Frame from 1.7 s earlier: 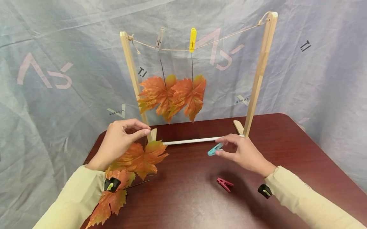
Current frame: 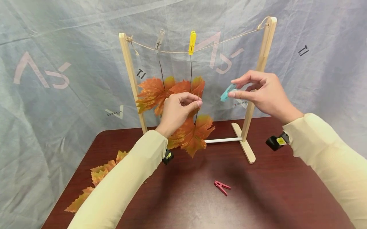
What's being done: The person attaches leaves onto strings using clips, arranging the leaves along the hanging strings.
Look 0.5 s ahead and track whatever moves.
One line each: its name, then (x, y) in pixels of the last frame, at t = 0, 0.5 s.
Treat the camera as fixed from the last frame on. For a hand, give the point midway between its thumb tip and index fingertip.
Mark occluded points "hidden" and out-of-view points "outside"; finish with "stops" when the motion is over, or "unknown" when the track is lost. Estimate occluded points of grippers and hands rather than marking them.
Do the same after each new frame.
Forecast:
light blue clothespin: (228, 93) (233, 63)
orange maple leaf: (193, 135) (207, 118)
left hand: (203, 102) (216, 81)
right hand: (231, 89) (237, 58)

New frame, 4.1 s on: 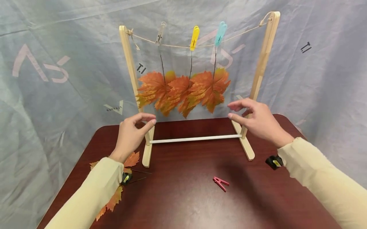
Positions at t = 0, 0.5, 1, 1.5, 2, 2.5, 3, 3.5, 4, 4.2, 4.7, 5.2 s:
red clothespin: (220, 183) (220, 183) (220, 183) (219, 182) (220, 182) (218, 177) (218, 176) (219, 169) (219, 156) (220, 148) (227, 131) (232, 115)
orange maple leaf: (113, 200) (113, 200) (113, 200) (113, 200) (92, 191) (92, 191) (92, 191) (112, 200) (123, 192) (130, 188) (158, 174) (186, 156)
left hand: (156, 120) (143, 152) (142, 172) (143, 181) (142, 182) (140, 182) (138, 180) (144, 174) (156, 162) (162, 156) (177, 133) (200, 115)
right hand: (229, 111) (228, 141) (225, 167) (223, 183) (223, 189) (223, 182) (222, 181) (222, 170) (220, 154) (222, 147) (229, 129) (234, 115)

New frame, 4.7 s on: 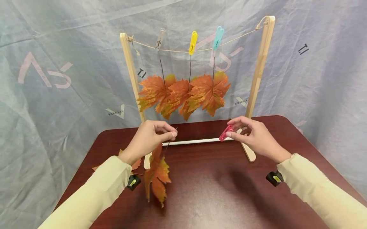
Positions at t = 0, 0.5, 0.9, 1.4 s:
red clothespin: (226, 133) (230, 116) (236, 105) (246, 72)
orange maple leaf: (157, 175) (184, 156) (198, 142) (216, 121)
left hand: (177, 135) (199, 117) (217, 103) (233, 80)
right hand: (228, 131) (232, 116) (239, 104) (251, 68)

